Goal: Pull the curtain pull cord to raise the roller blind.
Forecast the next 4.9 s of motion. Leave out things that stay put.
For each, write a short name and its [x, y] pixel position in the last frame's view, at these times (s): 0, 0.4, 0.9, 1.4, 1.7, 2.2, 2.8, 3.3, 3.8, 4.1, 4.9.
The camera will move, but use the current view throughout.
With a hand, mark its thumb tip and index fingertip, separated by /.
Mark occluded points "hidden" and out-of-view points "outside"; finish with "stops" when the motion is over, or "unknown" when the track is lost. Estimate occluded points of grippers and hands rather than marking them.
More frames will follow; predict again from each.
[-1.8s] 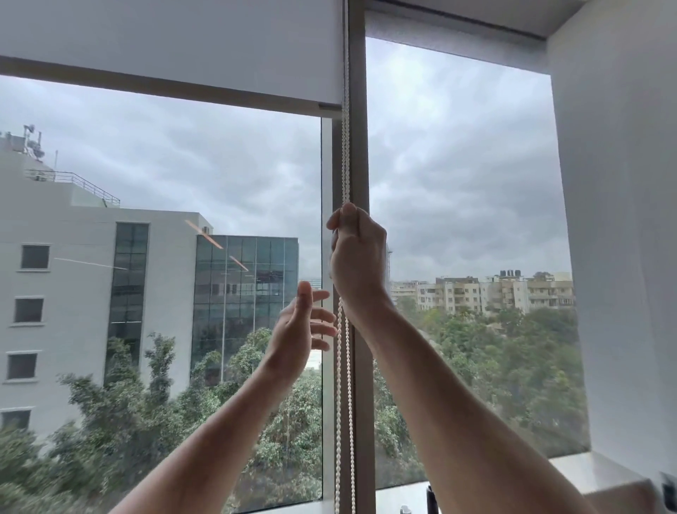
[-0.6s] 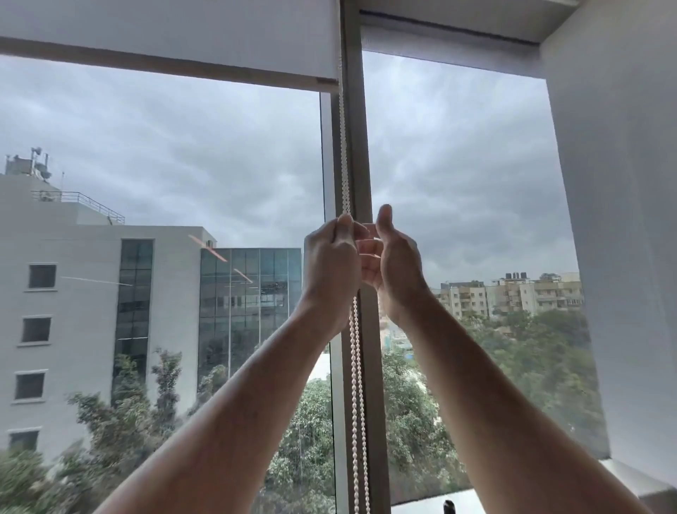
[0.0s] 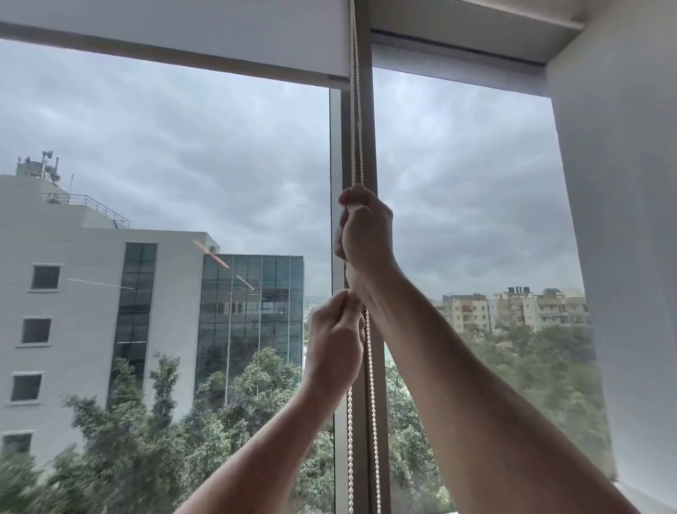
white beaded pull cord: [360, 297] [354, 241] [359, 276] [353, 249] [343, 246] [364, 242] [352, 266] [359, 210] [359, 249] [360, 254] [359, 223]
grey roller blind: [180, 28] [180, 5] [179, 3] outside outside outside outside outside outside outside outside
left hand: [354, 296]/[361, 328] [326, 228]/[351, 244] [353, 189]/[373, 210] [355, 255]/[377, 278] [344, 264]/[371, 289] [345, 280]/[358, 325] [348, 178]/[373, 194] [360, 215]/[383, 243] [351, 255]/[376, 282] [338, 260]/[365, 284] [356, 143]/[380, 165]
right hand: [354, 225]/[336, 205] [353, 259]/[336, 278] [357, 276]/[346, 307] [362, 186]/[334, 212] [349, 185]/[323, 189] [358, 218]/[337, 223] [353, 284]/[336, 307] [382, 211]/[346, 228] [356, 167]/[332, 164] [360, 182]/[331, 177] [354, 242]/[339, 264]

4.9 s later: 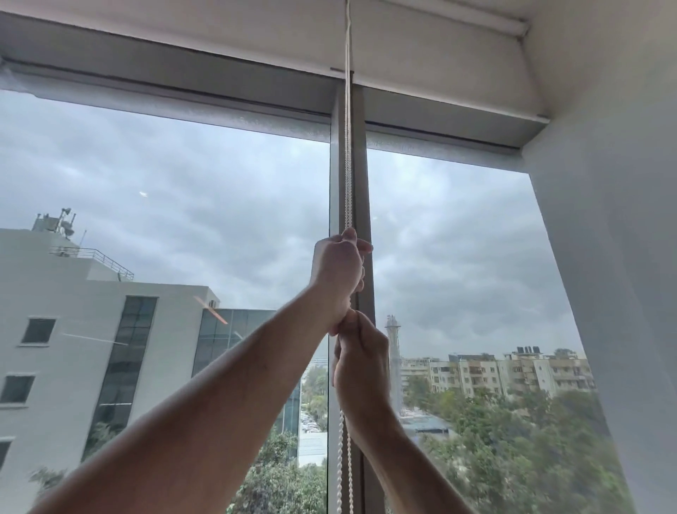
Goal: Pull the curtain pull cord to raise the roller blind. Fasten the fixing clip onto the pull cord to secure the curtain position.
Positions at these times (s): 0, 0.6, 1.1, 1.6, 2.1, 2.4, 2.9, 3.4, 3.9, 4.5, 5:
white beaded pull cord: [350, 302] [349, 263] [343, 336] [352, 431] outside outside outside outside outside outside outside
grey roller blind: [185, 21] [174, 5] hidden hidden hidden hidden hidden hidden hidden hidden hidden
left hand: [348, 230]/[369, 250] [351, 291]/[377, 306] [340, 346]/[365, 363] [349, 485]/[365, 484] outside outside outside outside outside outside outside
right hand: [345, 320]/[331, 342] [375, 238]/[348, 255] [331, 319]/[327, 318] [340, 451]/[338, 450] outside outside outside outside outside outside outside

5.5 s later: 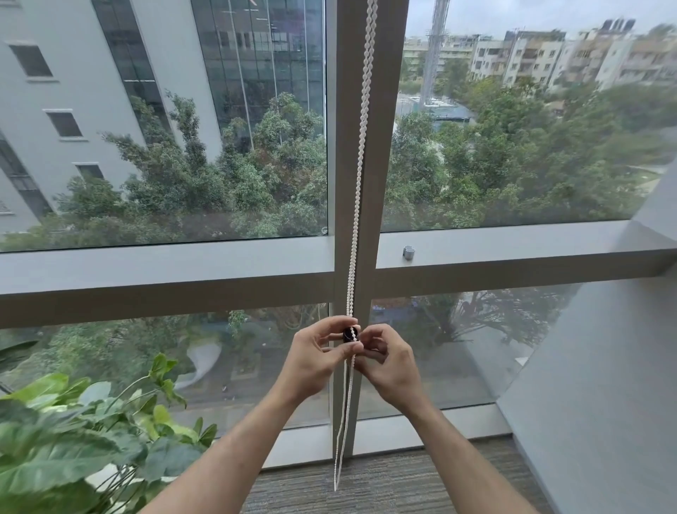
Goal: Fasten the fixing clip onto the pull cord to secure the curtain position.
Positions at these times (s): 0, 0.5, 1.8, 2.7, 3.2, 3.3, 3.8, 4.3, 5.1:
white beaded pull cord: [352, 270] [359, 265] [343, 269] [345, 268] [347, 266] [347, 265] [337, 269] [332, 269] [341, 268]
black cylindrical clip body: [351, 334] [355, 336] [344, 332] [336, 337] [338, 351] [338, 352] [337, 353] [335, 356] [332, 347]
small grey clip cap: [408, 253] [408, 253] [359, 310] [341, 323] [341, 323] [341, 323] [342, 322] [340, 324] [336, 322]
left hand: [361, 347]/[357, 322] [365, 347]/[362, 322] [355, 343]/[350, 319] [349, 338]/[351, 316] [345, 342]/[351, 321] [344, 340]/[351, 321] [345, 337]/[331, 315] [342, 340]/[328, 320] [342, 333]/[323, 325]
right hand: [351, 359]/[359, 340] [406, 264]/[413, 259] [355, 317]/[354, 296] [342, 324]/[333, 306] [353, 320]/[335, 307] [351, 319]/[335, 306] [352, 318]/[336, 306] [347, 319]/[336, 312] [342, 312]/[337, 308]

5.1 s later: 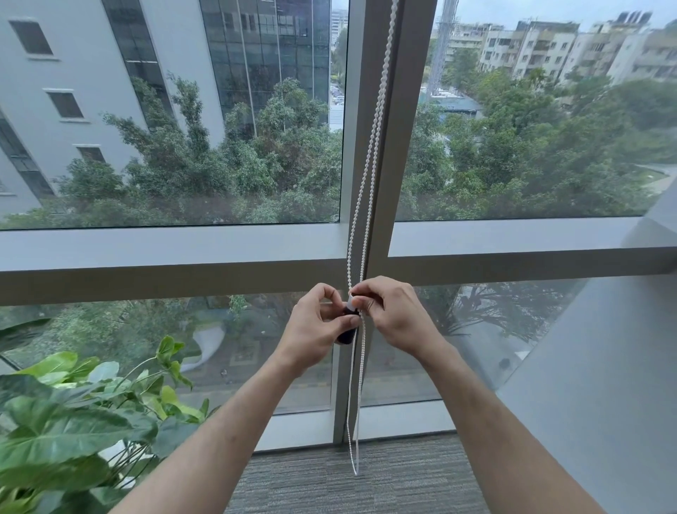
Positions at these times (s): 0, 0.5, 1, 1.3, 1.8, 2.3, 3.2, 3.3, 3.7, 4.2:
white beaded pull cord: [358, 254] [363, 260] [355, 281] [349, 291] [348, 342] [346, 386] [352, 419] [354, 420] [356, 410] [346, 341]
black cylindrical clip body: [347, 332] [350, 344] [333, 369] [307, 398] [333, 446] [354, 481] [348, 497] [347, 497] [338, 488] [338, 488]
small grey clip cap: [351, 307] [352, 318] [324, 363] [306, 392] [321, 445] [345, 480] [342, 494] [342, 494] [338, 484] [338, 484]
left hand: [356, 319]/[338, 310] [358, 337]/[356, 316] [351, 346]/[354, 340] [343, 351]/[339, 349] [341, 391]/[338, 389] [351, 421]/[351, 419] [350, 444]/[349, 442] [351, 447]/[351, 443] [352, 452]/[350, 450] [344, 434]/[342, 427]
right hand: [357, 297]/[352, 294] [358, 312]/[344, 320] [345, 353]/[340, 346] [333, 390]/[333, 384] [332, 444]/[336, 436] [344, 482]/[348, 473] [341, 497]/[344, 498] [341, 494]/[342, 497] [341, 491]/[345, 478] [348, 432]/[353, 404]

